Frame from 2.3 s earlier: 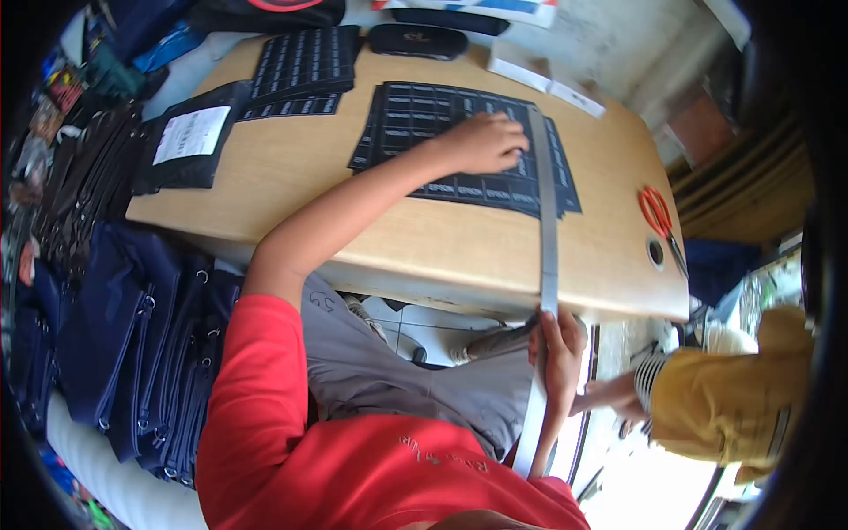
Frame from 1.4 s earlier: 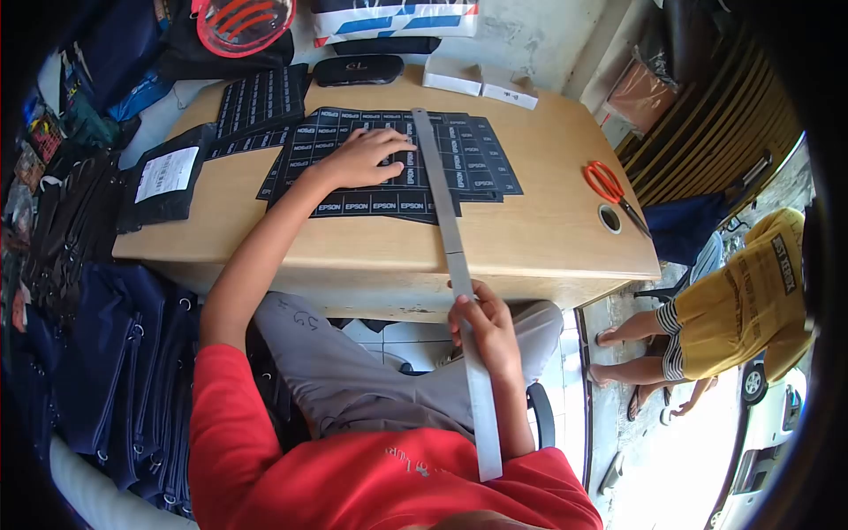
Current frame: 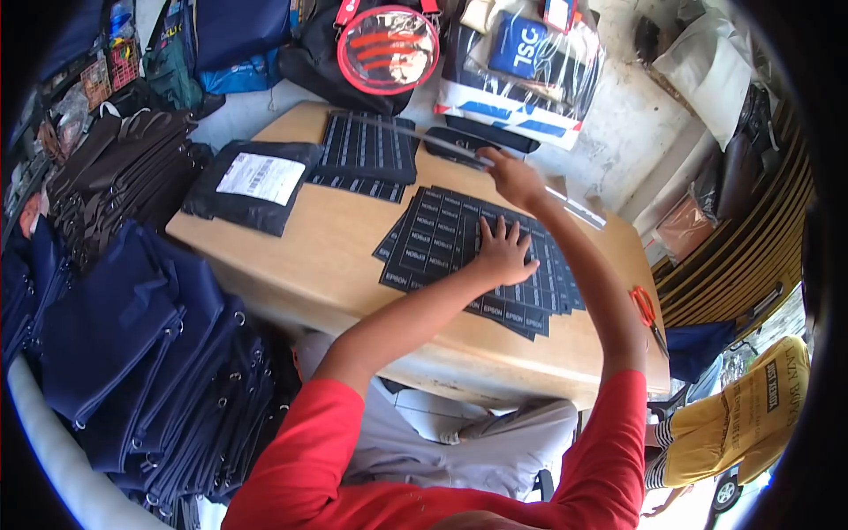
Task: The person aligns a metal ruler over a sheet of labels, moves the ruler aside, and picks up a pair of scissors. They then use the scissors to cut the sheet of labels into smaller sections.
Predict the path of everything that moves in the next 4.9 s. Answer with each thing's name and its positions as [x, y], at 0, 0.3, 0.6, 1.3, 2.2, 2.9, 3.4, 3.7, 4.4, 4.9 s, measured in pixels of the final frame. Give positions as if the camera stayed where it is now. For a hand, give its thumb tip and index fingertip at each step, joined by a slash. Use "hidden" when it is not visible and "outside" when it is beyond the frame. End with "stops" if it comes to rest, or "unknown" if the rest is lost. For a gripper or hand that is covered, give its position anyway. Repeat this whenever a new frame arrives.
long metal ruler: [470, 155] [443, 140] [434, 147] [452, 162] [452, 162] [452, 162] [452, 162] [452, 162] [441, 159] [428, 160]
black EPSON label sheet: [470, 252] [468, 246] [464, 243] [489, 178] [462, 162] [605, 230] [582, 196] [570, 198] [493, 258] [477, 262]
black EPSON label sheet: hidden hidden hidden [504, 258] [541, 218] [534, 279] stops
left hand: [535, 264]/[525, 235] [542, 264]/[540, 230] [541, 273]/[529, 250] [470, 150]/[467, 145] [455, 155]/[469, 165] [524, 209]/[496, 149] [545, 222]/[532, 163] [487, 147]/[488, 148] [450, 182]/[458, 150] [499, 295]/[506, 261]
right hand: [487, 169]/[482, 155] [454, 152]/[449, 136] [445, 164]/[445, 152] [535, 178]/[537, 170] [583, 214]/[587, 216] [624, 203]/[625, 196] [589, 133]/[587, 126] [584, 143]/[578, 145] [509, 202]/[514, 198] [474, 185]/[482, 181]

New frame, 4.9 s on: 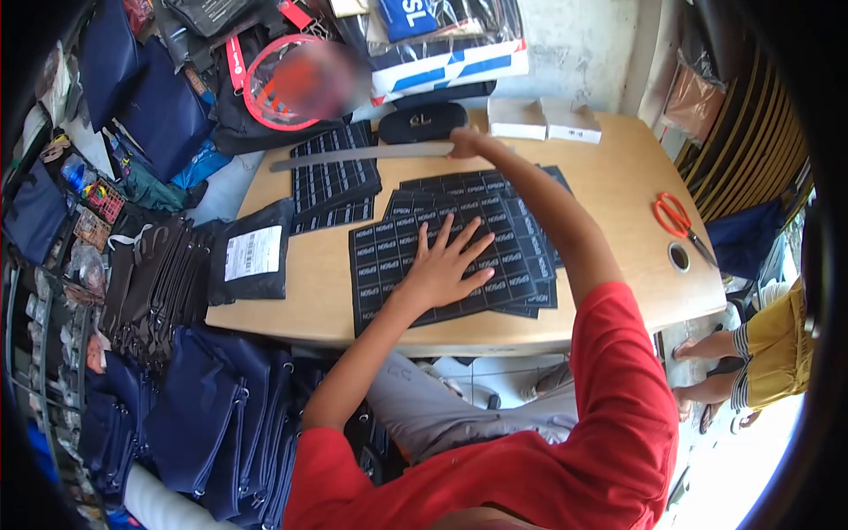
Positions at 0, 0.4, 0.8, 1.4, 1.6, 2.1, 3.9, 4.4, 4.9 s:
long metal ruler: [395, 151] [422, 164] [487, 242] [490, 294] [494, 301] [500, 302] [495, 308] stops
black EPSON label sheet: [437, 265] [448, 278] [446, 280] [444, 270] stops
left hand: [489, 275]/[488, 235] [489, 273]/[487, 237] [425, 201]/[436, 192] [472, 230]/[463, 201] [475, 238]/[468, 210] unknown
right hand: [445, 156]/[454, 146] [474, 172]/[472, 165] [526, 306]/[524, 323] [506, 364]/[501, 373] [505, 367]/[504, 369] [507, 366]/[526, 336] [505, 374]/[519, 345] stops

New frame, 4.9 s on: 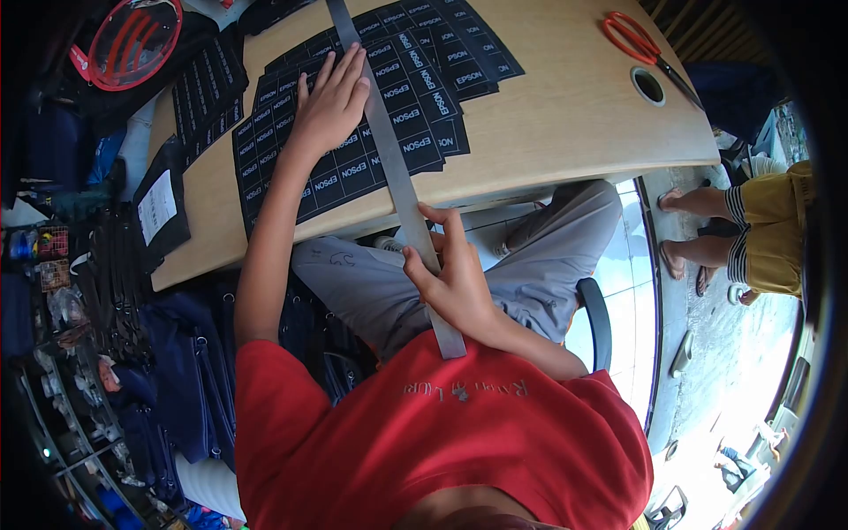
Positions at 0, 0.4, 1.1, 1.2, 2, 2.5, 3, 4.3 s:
long metal ruler: [396, 172] [396, 173] [397, 174] [398, 174] [400, 179] [398, 180] hidden [413, 164]
black EPSON label sheet: [334, 136] [334, 136] [334, 136] [334, 136] [334, 136] [334, 136] [334, 136] [321, 156]
right hand: [409, 255]/[424, 212] [408, 252]/[424, 209] [409, 254]/[425, 211] [410, 254]/[425, 211] [433, 237]/[450, 200] [422, 246]/[428, 216] unknown

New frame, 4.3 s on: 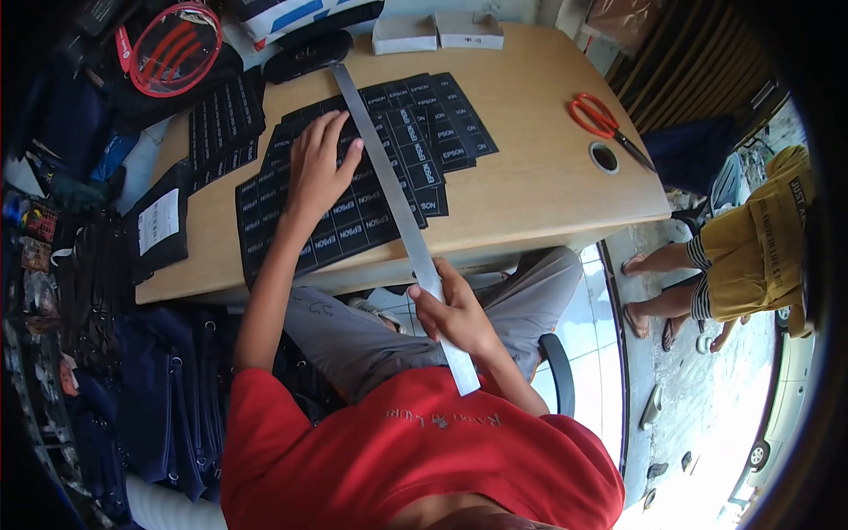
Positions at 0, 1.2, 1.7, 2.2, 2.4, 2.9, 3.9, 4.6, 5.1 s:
long metal ruler: [404, 219] [515, 211] [445, 213] [651, 116] [698, 144] [709, 205] [672, 177] [720, 156] [624, 198]
black EPSON label sheet: [325, 205] [390, 351] [385, 307] [522, 259] [567, 253] [578, 255] [540, 267] [507, 173] [489, 151]
black EPSON label sheet: [411, 148] [411, 148] [411, 148] [411, 148] [411, 148] [411, 148] [269, 184] [284, 182] [284, 182]
pile of black EPSON label sheets: [387, 143] [387, 143] [387, 143] [387, 143] [387, 143] [387, 143] [288, 166] [297, 161] [297, 161]
left hand: [361, 147]/[348, 117] [322, 385]/[344, 358] [327, 359]/[333, 328] [475, 308]/[489, 280] [535, 312]/[539, 289] [533, 185]/[530, 163] [389, 174]/[392, 156] [511, 107]/[508, 103] [525, 111]/[518, 81]
right hand: [412, 289]/[412, 273] [535, 339]/[547, 316] [481, 333]/[488, 314] [558, 308]/[596, 266] [591, 290]/[632, 256] [627, 259]/[650, 248] [594, 270]/[634, 239] [655, 211]/[675, 206] [601, 290]/[595, 289]

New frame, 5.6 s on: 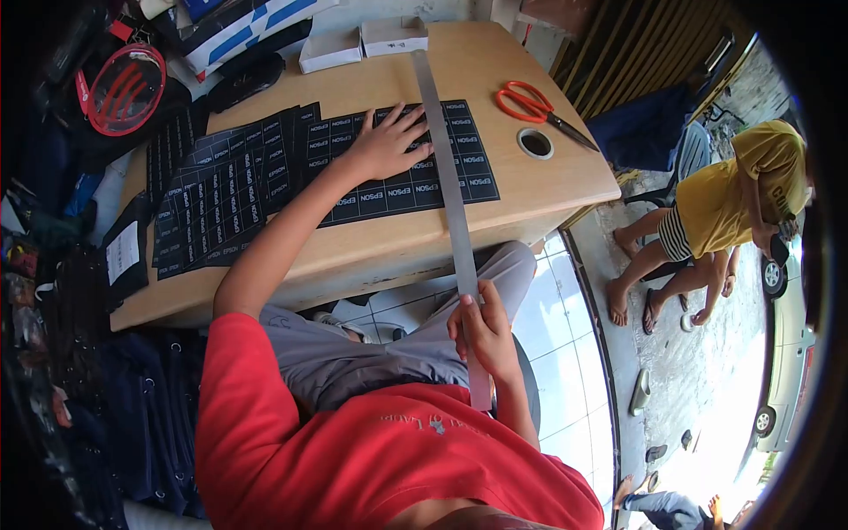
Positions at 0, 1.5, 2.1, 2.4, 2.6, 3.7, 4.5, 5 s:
long metal ruler: [454, 212] [469, 222] [471, 224] [472, 224] [472, 224] [471, 225] [471, 226] [476, 231]
right hand: [470, 293]/[463, 294] [478, 316]/[495, 258] [482, 318]/[499, 260] [484, 315]/[498, 258] [483, 315]/[497, 259] [481, 319]/[499, 260] [481, 318]/[499, 261] [502, 277]/[520, 245]

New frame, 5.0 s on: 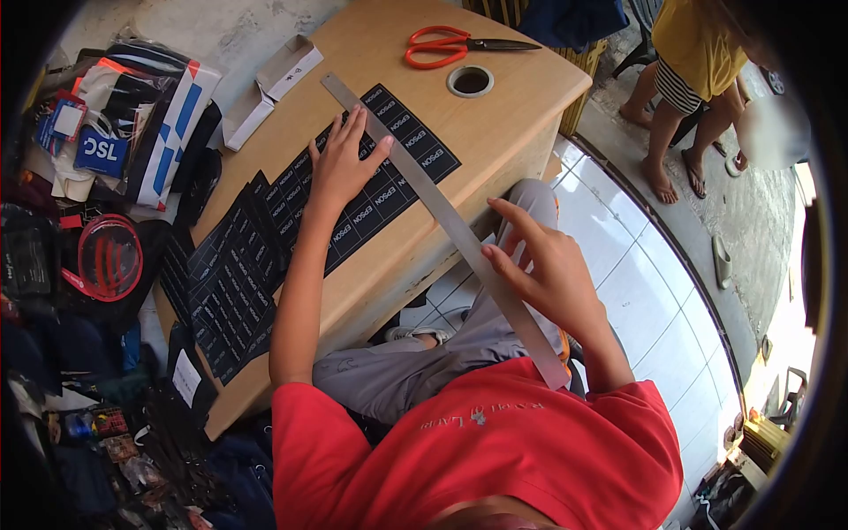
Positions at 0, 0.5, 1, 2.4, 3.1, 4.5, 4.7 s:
long metal ruler: [447, 216] [397, 233] [429, 142] [407, 147] stops
orange-handled scissors: [468, 45] [468, 45] [468, 45] [445, 46] outside [462, 299] [451, 318]
black EPSON label sheet: [358, 179] [358, 179] [358, 179] [274, 196] [327, 223] [318, 241] [320, 261]
left hand: [389, 143]/[360, 110] [387, 143]/[355, 112] [382, 141]/[347, 113] [247, 126]/[255, 116] [314, 147]/[300, 113] [392, 288]/[360, 240] [365, 297]/[363, 271]
right hand: [490, 255]/[497, 208] [445, 241]/[448, 173] [457, 142]/[450, 107] [431, 56]/[440, 43] outside [451, 342]/[446, 299] [439, 374]/[437, 319]

